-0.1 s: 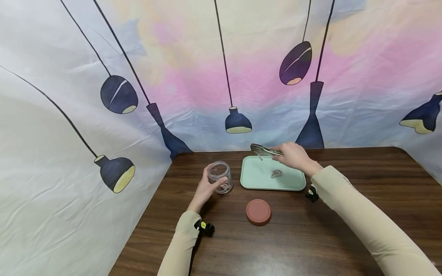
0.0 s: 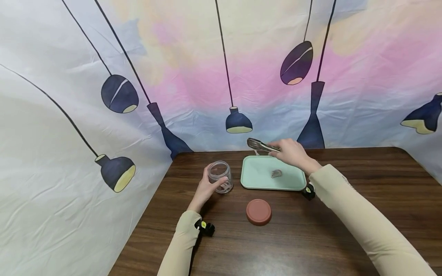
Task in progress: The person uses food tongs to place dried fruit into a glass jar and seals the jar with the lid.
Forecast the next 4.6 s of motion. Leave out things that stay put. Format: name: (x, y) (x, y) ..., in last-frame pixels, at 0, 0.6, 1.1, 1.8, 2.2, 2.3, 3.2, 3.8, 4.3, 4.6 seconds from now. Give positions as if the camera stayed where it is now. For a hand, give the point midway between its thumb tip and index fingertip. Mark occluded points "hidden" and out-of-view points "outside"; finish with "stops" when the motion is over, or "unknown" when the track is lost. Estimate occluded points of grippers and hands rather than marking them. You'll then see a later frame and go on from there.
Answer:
metal food tongs: (271, 149) (243, 150) (232, 160) (231, 166) (232, 166) (232, 166) (258, 160) (274, 160) (288, 168) (296, 169)
dried fruit strip: (257, 151) (229, 153) (219, 163) (219, 171) (219, 172) (219, 172) hidden hidden hidden hidden
right hand: (262, 150) (236, 151) (225, 160) (223, 167) (224, 167) (225, 167) (248, 160) (267, 162) (281, 168) (291, 170)

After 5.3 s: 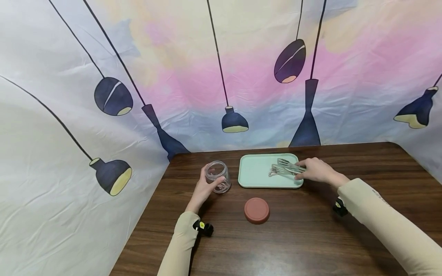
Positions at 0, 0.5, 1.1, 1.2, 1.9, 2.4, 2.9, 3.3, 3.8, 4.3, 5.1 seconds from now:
metal food tongs: (296, 169) (293, 171) (293, 171) (292, 171) (290, 158) (272, 149) (252, 143) (239, 151) (234, 162) stops
curled dried fruit strip: (274, 173) (274, 173) (273, 173) (273, 173) (268, 159) (248, 150) (230, 141) (215, 155) (213, 166) (214, 169) (215, 171)
right hand: (289, 172) (288, 174) (287, 173) (286, 173) (283, 160) (265, 151) (245, 146) (232, 154) (227, 164) (227, 167) (228, 168)

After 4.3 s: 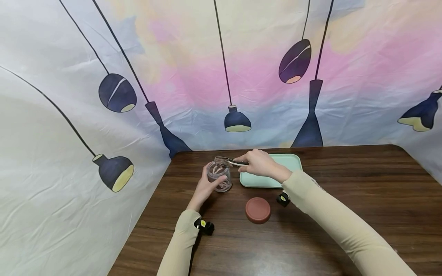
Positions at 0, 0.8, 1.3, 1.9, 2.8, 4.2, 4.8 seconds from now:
metal food tongs: (236, 163) (237, 164) (238, 164) (250, 163) (311, 165) (333, 169) (325, 165)
right hand: (230, 166) (231, 167) (231, 168) (242, 165) (306, 165) (330, 169) (312, 161)

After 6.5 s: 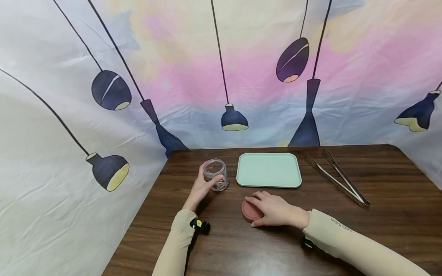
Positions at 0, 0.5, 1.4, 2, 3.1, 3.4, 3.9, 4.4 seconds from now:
clear glass jar: (216, 175) (216, 175) (225, 190) (250, 196) (266, 204) stops
round reddish jar lid: (253, 209) (258, 208) (299, 181) (289, 174) (265, 187) stops
left hand: (210, 168) (210, 169) (219, 185) (244, 191) (261, 189) stops
right hand: (243, 211) (249, 207) (291, 179) (282, 171) (255, 188) (255, 190) (259, 193) (254, 192)

